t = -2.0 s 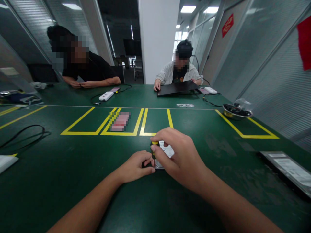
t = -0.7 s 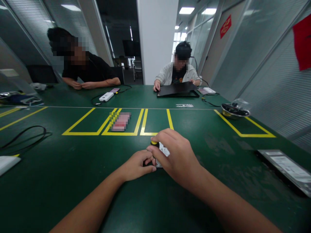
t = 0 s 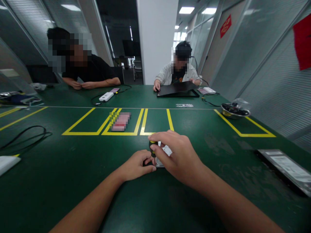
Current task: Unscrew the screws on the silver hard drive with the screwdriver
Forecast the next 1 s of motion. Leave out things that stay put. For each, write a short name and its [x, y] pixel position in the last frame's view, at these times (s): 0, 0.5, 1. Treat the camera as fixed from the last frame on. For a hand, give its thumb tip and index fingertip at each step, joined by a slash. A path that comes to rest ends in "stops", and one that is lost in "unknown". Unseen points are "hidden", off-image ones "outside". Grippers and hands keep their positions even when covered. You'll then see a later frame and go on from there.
black and yellow screwdriver: [154, 150] [164, 139] [203, 143]
right hand: [154, 146]/[148, 142] [173, 137]/[163, 129] [206, 146]/[207, 145]

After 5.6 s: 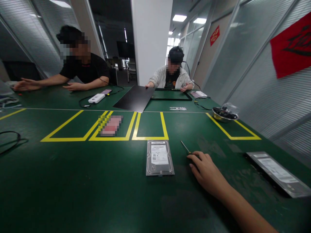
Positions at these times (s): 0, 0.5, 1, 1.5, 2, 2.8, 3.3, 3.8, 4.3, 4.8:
silver hard drive with white label: [159, 157] [159, 157] [159, 157] [159, 157] [159, 157] [159, 157] [160, 156] [159, 156] [156, 156] [152, 157]
right hand: [192, 163]/[187, 157] [195, 164]/[193, 156] [252, 168]/[242, 166] [262, 174]/[249, 168] [258, 168]/[246, 164] [172, 169]/[173, 176] [166, 176]/[165, 182] [170, 178]/[167, 163] [168, 175]/[163, 163] [164, 175]/[160, 164]

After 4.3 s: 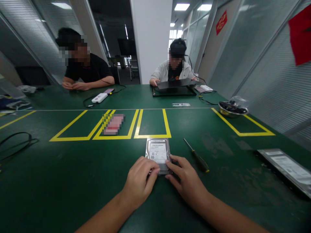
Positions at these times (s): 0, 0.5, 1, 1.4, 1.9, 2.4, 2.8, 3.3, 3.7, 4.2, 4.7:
black and yellow screwdriver: [198, 158] [198, 158] [198, 158] [198, 158] [198, 158] [198, 158] [198, 158] [195, 154] [195, 149] [201, 155] [192, 157]
left hand: [156, 170]/[159, 171] [158, 172]/[163, 172] [162, 171]/[165, 172] [164, 170]/[166, 174] [165, 171]/[165, 176] [165, 171]/[165, 175] [165, 171]/[166, 175] [165, 172]/[165, 172] [161, 172]/[165, 169] [159, 172]/[167, 167] [157, 173]/[167, 169]
right hand: [170, 174]/[165, 162] [166, 175]/[161, 163] [167, 174]/[161, 163] [168, 173]/[162, 162] [169, 174]/[161, 163] [170, 174]/[162, 163] [170, 174]/[163, 164] [195, 161]/[194, 155] [196, 153]/[195, 145] [206, 154]/[215, 140] [194, 160]/[206, 147]

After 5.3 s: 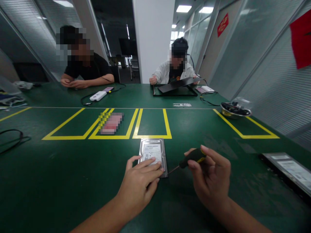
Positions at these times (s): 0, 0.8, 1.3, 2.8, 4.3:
black and yellow screwdriver: [189, 160] [182, 165] [171, 163] [174, 157] [175, 155]
right hand: [191, 162]/[203, 147] [187, 169]/[188, 155] [173, 158]/[173, 158] [180, 151]/[174, 149] [182, 151]/[172, 148]

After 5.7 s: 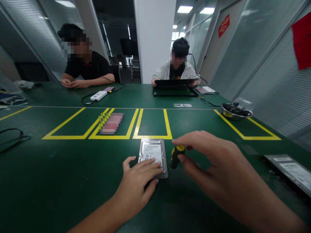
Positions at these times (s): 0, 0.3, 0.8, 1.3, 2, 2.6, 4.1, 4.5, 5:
right hand: [183, 154]/[173, 150] [182, 152]/[171, 148] [180, 156]/[173, 153] [180, 156]/[176, 157] [182, 156]/[173, 157] [185, 155]/[176, 157] [183, 153]/[178, 156] stops

